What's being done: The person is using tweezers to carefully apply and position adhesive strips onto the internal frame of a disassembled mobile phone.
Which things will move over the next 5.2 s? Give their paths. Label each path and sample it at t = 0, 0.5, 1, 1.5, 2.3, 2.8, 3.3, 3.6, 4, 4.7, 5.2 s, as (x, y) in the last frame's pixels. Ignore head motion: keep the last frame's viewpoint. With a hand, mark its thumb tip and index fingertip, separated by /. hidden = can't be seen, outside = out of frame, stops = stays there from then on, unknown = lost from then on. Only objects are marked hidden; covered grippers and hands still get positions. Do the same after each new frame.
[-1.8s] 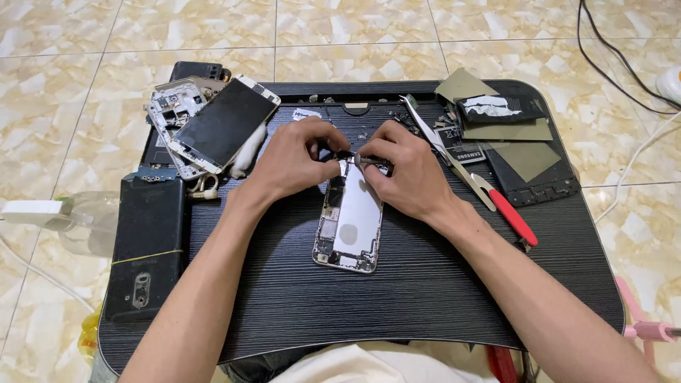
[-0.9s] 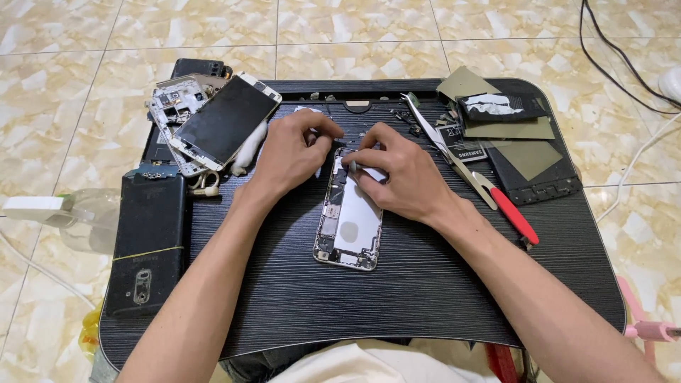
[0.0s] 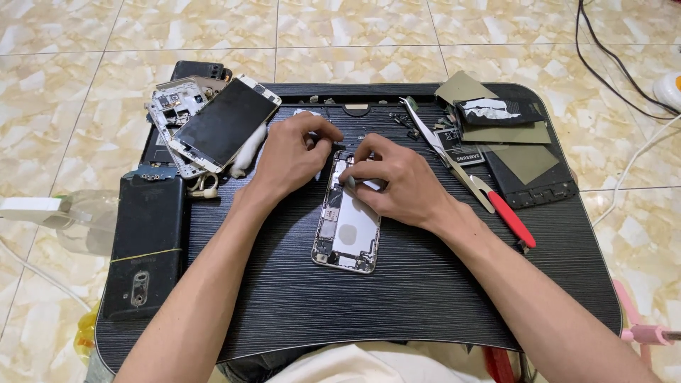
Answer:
opened phone chassis with silver interior: (349, 214) (349, 214) (349, 214) (349, 214) (349, 214) (353, 216) (331, 217) (329, 214) (333, 206) stops
small precision screwdriver: (359, 183) (360, 183) (358, 182) (360, 183) (389, 152) (382, 165) (382, 172) (355, 209) (322, 241) (383, 177) (375, 179)
small metal shield plate: hidden hidden hidden hidden (368, 145) (364, 157) (360, 166) (360, 170) (361, 177) (361, 188) hidden
left hand: (324, 142)/(339, 138) (323, 141)/(340, 137) (319, 141)/(336, 134) (317, 141)/(337, 135) (320, 145)/(336, 142) (350, 175)/(336, 151) (352, 178)/(349, 148) (353, 176)/(350, 142) (354, 173)/(353, 141) (358, 173)/(355, 150) (356, 170)/(357, 149)
right hand: (355, 186)/(346, 183) (353, 187)/(346, 184) (351, 190)/(347, 183) (352, 189)/(347, 179) (381, 157)/(379, 150) (374, 171)/(375, 159) (369, 176)/(371, 170) (341, 216)/(344, 209) (319, 242)/(318, 240) (373, 180)/(370, 176) (370, 195)/(371, 186)

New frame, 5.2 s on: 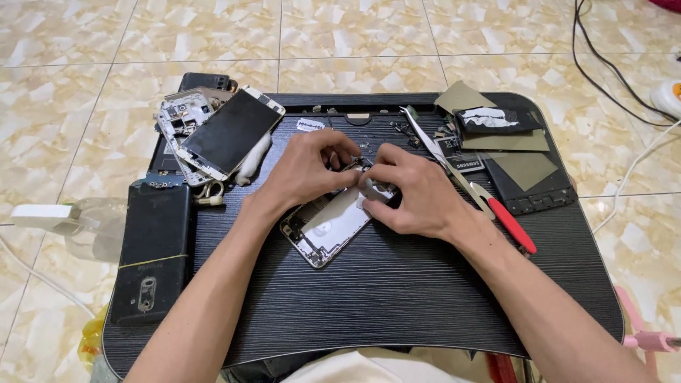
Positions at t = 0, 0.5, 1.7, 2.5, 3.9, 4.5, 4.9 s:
small precision screwdriver: (375, 185) (383, 171) (390, 140) (316, 239) (312, 245) stops
left hand: (356, 177)/(357, 155) (346, 167)/(356, 154) (331, 149)/(341, 139) stops
right hand: (370, 201)/(371, 192) (383, 182)/(374, 171) (393, 142)/(391, 135) (316, 240)/(303, 232) (322, 250)/(310, 247) (317, 260)/(309, 250) (310, 259)/(311, 249)

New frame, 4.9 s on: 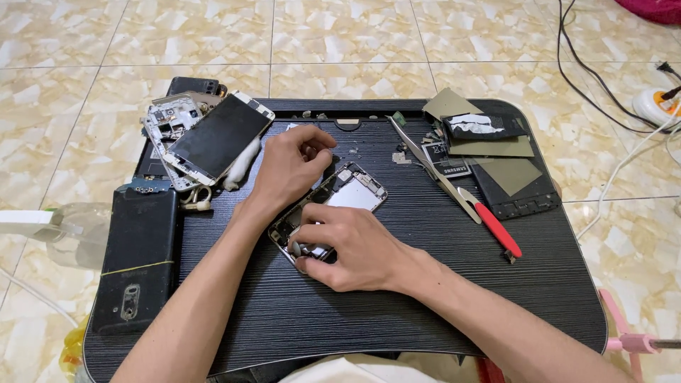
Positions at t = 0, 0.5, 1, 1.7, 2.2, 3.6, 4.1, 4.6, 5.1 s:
small precision screwdriver: (303, 249) (304, 246) (309, 236) (295, 241) (292, 254) (306, 245) stops
right hand: (301, 261)/(302, 251) (300, 259)/(304, 249) (314, 242)/(307, 242) (307, 234)/(292, 237) (301, 239)/(289, 250) (313, 254)/(302, 247) (304, 256)/(299, 250) (310, 247)/(298, 245) (304, 249)/(299, 247)

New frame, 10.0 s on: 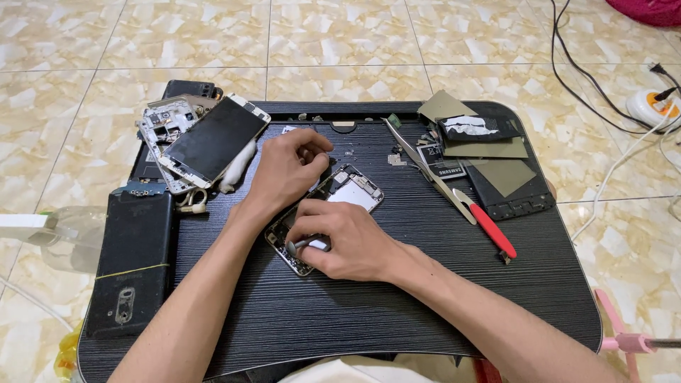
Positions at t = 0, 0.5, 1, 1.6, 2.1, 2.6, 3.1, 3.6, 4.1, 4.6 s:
small precision screwdriver: (300, 245) (300, 245) (302, 240) (304, 240) (304, 240) (313, 244) (325, 236) (324, 238) (321, 241) (316, 251)
right hand: (301, 249)/(293, 248) (297, 251)/(292, 248) (307, 240)/(293, 241) (311, 240)/(299, 241) (302, 248)/(298, 240) (312, 243)/(296, 240) (317, 231)/(305, 231) (311, 229)/(301, 226) (312, 235)/(311, 236) (307, 244)/(307, 245)

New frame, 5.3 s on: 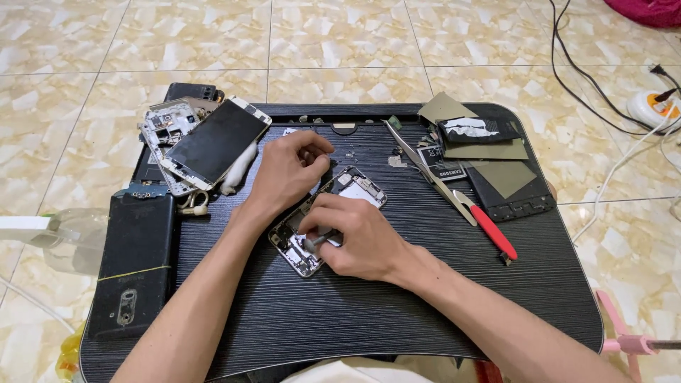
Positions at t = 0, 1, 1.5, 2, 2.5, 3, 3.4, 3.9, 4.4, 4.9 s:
small precision screwdriver: (318, 240) (313, 242) (311, 246) (311, 247) (309, 245) (309, 242) (333, 221) (370, 178) (376, 171) (377, 169)
left hand: (320, 161)/(332, 153) (319, 161)/(332, 152) (319, 161)/(331, 152) (320, 162)/(332, 152) (319, 162)/(331, 152) (320, 162)/(331, 153) (323, 158)/(332, 150) (347, 163)/(351, 154) stops
right hand: (314, 238)/(305, 238) (318, 244)/(304, 245) (319, 244)/(300, 245) (317, 246)/(300, 245) (313, 250)/(299, 244) (308, 249)/(303, 240) (320, 220)/(316, 209) (352, 169)/(351, 161) (362, 170)/(354, 157) (364, 166)/(354, 157)

